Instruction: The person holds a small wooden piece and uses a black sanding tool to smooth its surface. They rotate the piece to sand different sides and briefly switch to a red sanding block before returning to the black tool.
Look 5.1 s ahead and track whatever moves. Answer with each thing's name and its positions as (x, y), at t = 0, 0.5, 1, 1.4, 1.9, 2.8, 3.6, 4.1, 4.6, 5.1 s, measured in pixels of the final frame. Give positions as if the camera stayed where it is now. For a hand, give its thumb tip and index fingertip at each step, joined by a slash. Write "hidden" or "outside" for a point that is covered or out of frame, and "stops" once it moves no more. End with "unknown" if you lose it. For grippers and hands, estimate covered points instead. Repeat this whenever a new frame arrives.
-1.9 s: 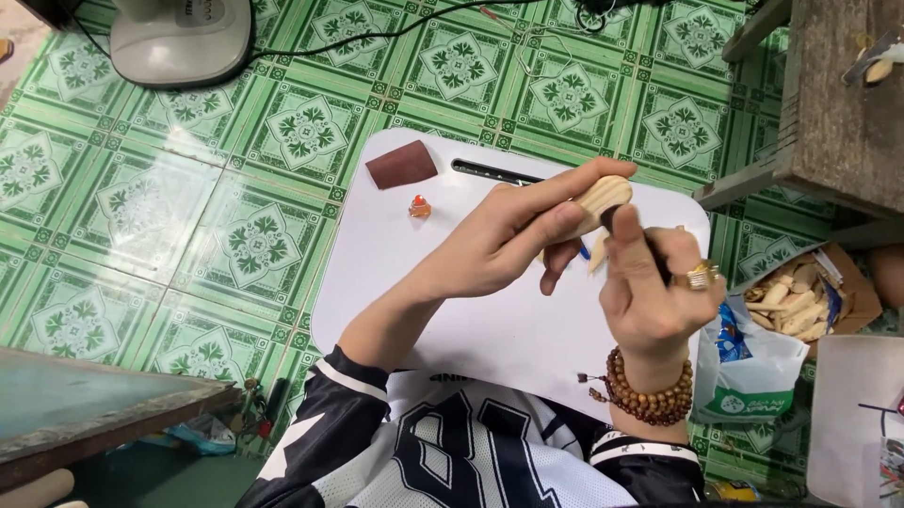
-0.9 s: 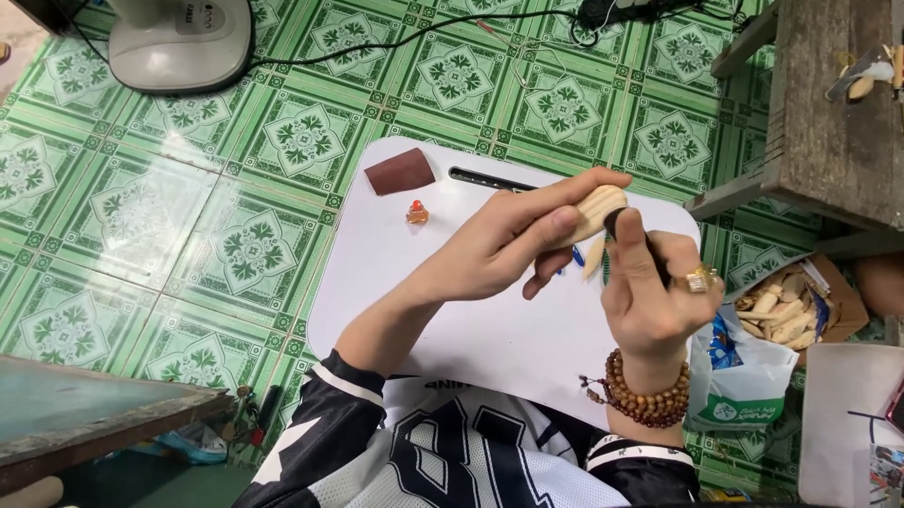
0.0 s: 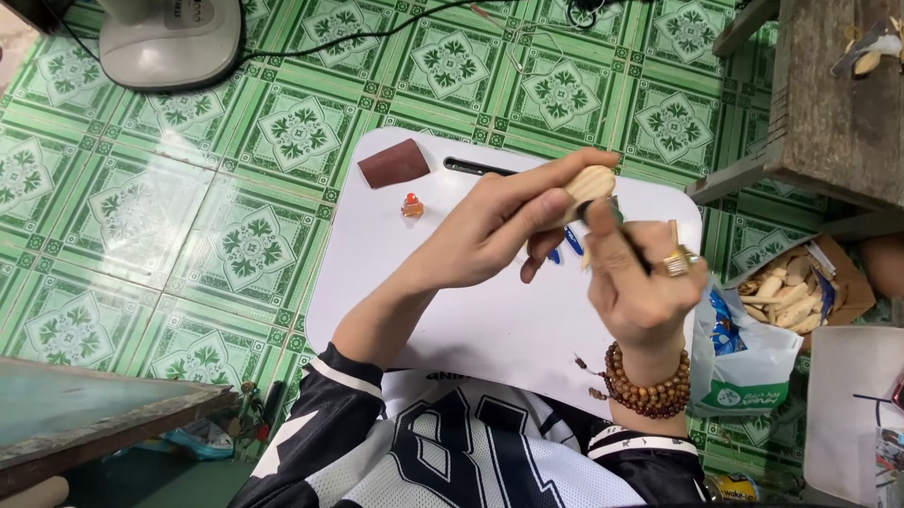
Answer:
small carved wooden piece: (583, 190) (585, 200) (588, 194) (585, 195) (587, 199) (593, 205) (588, 199) (594, 198) (595, 198) (605, 194)
black sanding stick: (629, 246) (639, 245) (638, 244) (617, 260) (616, 256) (647, 247) (635, 223) (633, 220) (633, 236) (629, 245)
left hand: (565, 197)/(610, 155) (565, 209)/(614, 166) (563, 200)/(614, 156) (559, 200)/(610, 157) (561, 206)/(613, 166) (569, 210)/(618, 167) (565, 209)/(610, 149) (584, 225)/(596, 184) stops
right hand: (588, 235)/(602, 202) (602, 229)/(626, 203) (607, 228)/(623, 201) (582, 243)/(585, 219) (589, 250)/(585, 221) (608, 236)/(632, 204) (628, 230)/(657, 198) (626, 225)/(652, 195) (604, 222)/(628, 196) (595, 237)/(615, 207)

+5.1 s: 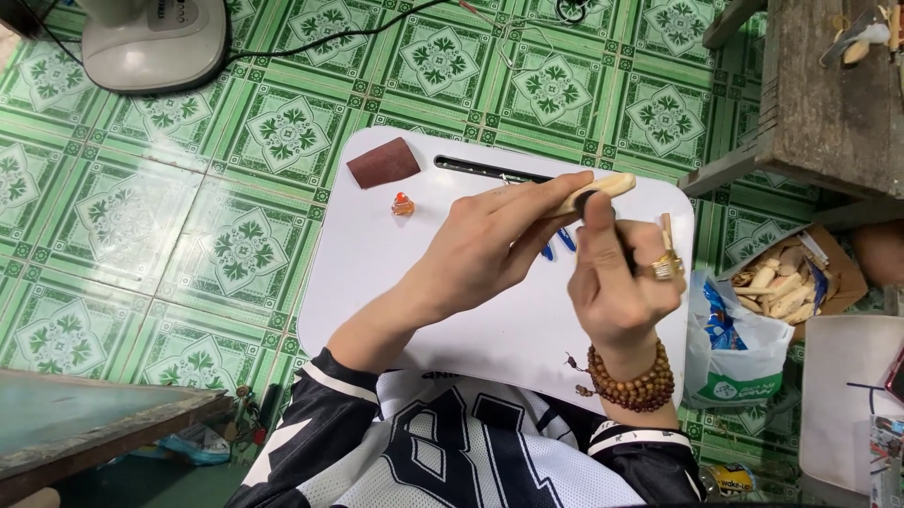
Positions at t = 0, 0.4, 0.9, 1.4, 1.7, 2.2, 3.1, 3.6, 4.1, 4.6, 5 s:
small carved wooden piece: (593, 189) (583, 198) (585, 196) (586, 195) (583, 191) (593, 187) (586, 212) (579, 210) (574, 215) (583, 215) (590, 213)
black sanding stick: (619, 240) (620, 214) (633, 233) (632, 236) (622, 242) (618, 248) (617, 241) (611, 244) (603, 247) (626, 258) (616, 264)
left hand: (566, 221)/(584, 174) (568, 224)/(581, 178) (568, 223)/(580, 178) (565, 220)/(575, 176) (564, 219)/(569, 175) (568, 224)/(572, 178) (574, 230)/(584, 195) (566, 228)/(574, 197) (564, 235)/(571, 202) (569, 227)/(593, 194) (567, 225)/(590, 196)
right hand: (585, 232)/(604, 202) (618, 220)/(640, 187) (605, 225)/(625, 194) (606, 227)/(628, 197) (592, 227)/(611, 200) (582, 235)/(604, 209) (613, 245)/(628, 203) (601, 242)/(620, 201) (591, 242)/(606, 202) (592, 245)/(589, 222) (584, 249)/(580, 226)

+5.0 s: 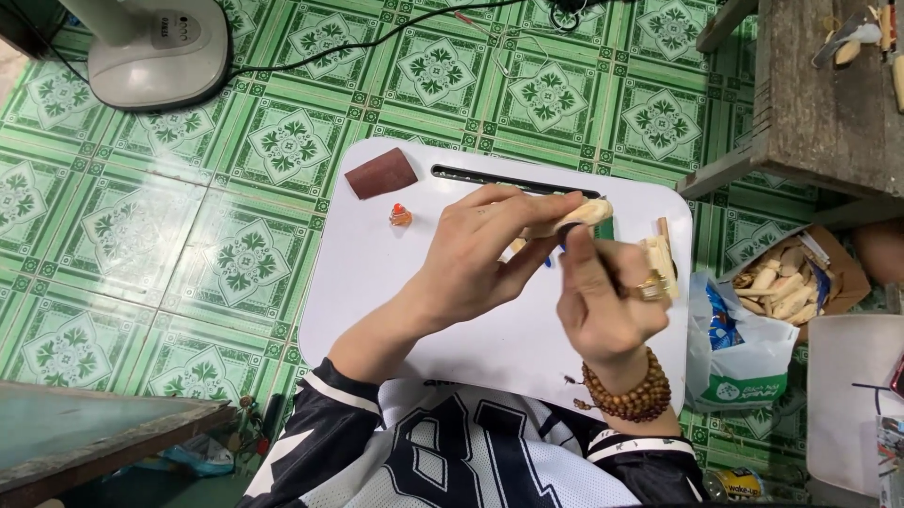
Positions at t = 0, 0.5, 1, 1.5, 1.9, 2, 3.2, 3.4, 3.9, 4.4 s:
black sanding stick: (605, 265) (598, 260) (591, 262) (600, 262) (618, 254) (622, 256) (640, 251) (642, 248) (626, 268) (602, 264)
right hand: (573, 252)/(568, 229) (574, 249)/(573, 226) (559, 239)/(547, 216) (574, 250)/(564, 230) (582, 246)/(573, 226) (591, 232)/(584, 227) (609, 248)/(606, 218) (609, 248)/(609, 212) (592, 260)/(586, 235) (571, 244)/(561, 218)

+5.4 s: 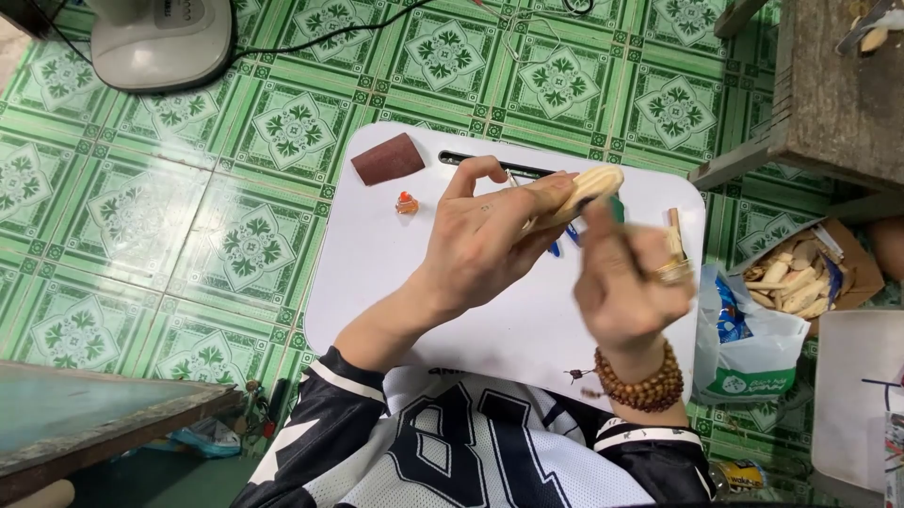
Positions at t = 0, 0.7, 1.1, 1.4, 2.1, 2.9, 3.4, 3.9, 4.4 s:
small carved wooden piece: (588, 189) (583, 190) (578, 194) (582, 189) (576, 193) (577, 182) (583, 184) (611, 221) (606, 206)
black sanding stick: (623, 244) (599, 252) (615, 243) (605, 243) (607, 234) (603, 240) (600, 243) (680, 249) (665, 248)
left hand: (566, 206)/(565, 195) (563, 205)/(562, 194) (570, 210)/(561, 190) (571, 209)/(563, 193) (568, 208)/(565, 187) (561, 199)/(561, 186) (562, 204)/(563, 192) (589, 223)/(595, 212) (600, 214)/(608, 184)
right hand: (594, 233)/(584, 212) (572, 240)/(558, 226) (582, 232)/(573, 209) (577, 235)/(572, 213) (579, 232)/(573, 206) (581, 229)/(566, 208) (574, 232)/(564, 215) (638, 249)/(671, 172) (630, 241)/(634, 198)

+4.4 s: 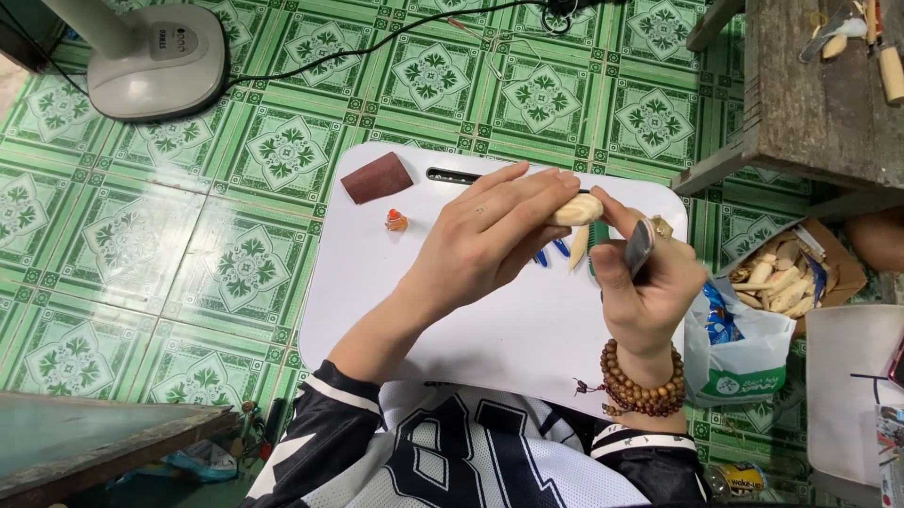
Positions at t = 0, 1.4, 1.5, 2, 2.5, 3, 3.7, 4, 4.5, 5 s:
small carved wooden piece: (576, 210) (536, 206) (543, 219) (550, 218) (556, 228) (559, 234) (511, 185) (511, 197) (534, 216) (548, 234)
black sanding stick: (637, 248) (568, 232) (572, 234) (577, 233) (579, 231) (582, 222) (548, 229) (588, 222) (586, 230) (576, 244)
left hand: (572, 218)/(577, 190) (537, 219)/(549, 193) (549, 232)/(563, 203) (557, 235)/(563, 196) (561, 246)/(572, 211) (567, 252)/(580, 226) (519, 196)/(526, 169) (527, 205)/(531, 181) (542, 222)/(554, 207) (563, 251)/(572, 229)
right hand: (604, 244)/(606, 203) (571, 242)/(567, 210) (575, 244)/(575, 214) (580, 242)/(579, 212) (580, 247)/(579, 210) (591, 243)/(586, 202) (559, 242)/(545, 202) (591, 239)/(577, 189) (596, 252)/(587, 197) (577, 251)/(582, 222)

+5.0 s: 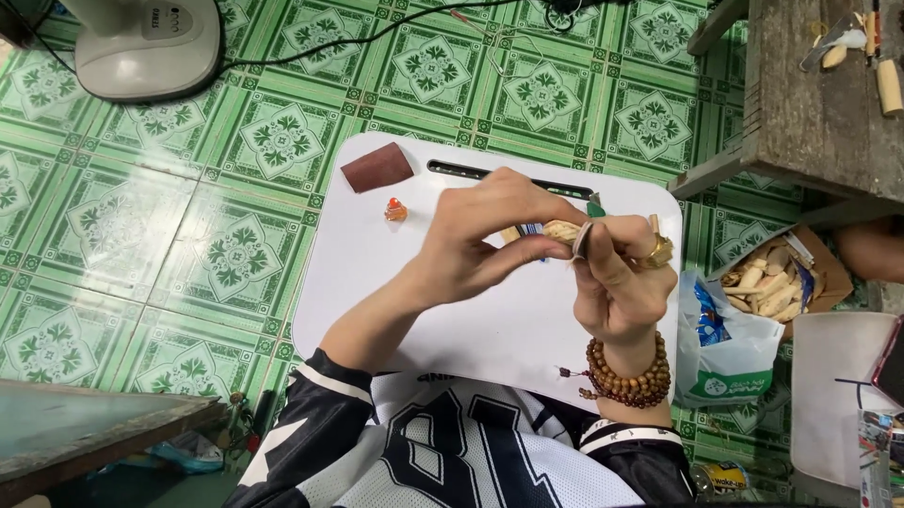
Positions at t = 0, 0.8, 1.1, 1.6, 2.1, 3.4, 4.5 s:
small carved wooden piece: (559, 231) (551, 219) (560, 230) (558, 230) (569, 240) (558, 225) (505, 221)
black sanding stick: (583, 243) (571, 230) (579, 233) (585, 240) (588, 243) (615, 229) (609, 241)
left hand: (574, 249)/(585, 228) (570, 241)/(580, 208) (575, 246)/(592, 221) (576, 248)/(588, 225) (595, 258)/(610, 232) (565, 225)/(573, 211) (558, 222)/(576, 211)
right hand: (583, 250)/(591, 220) (580, 237)/(578, 213) (584, 240)/(583, 216) (584, 246)/(573, 226) (590, 239)/(588, 228) (616, 228)/(574, 216) (596, 261)/(570, 231)

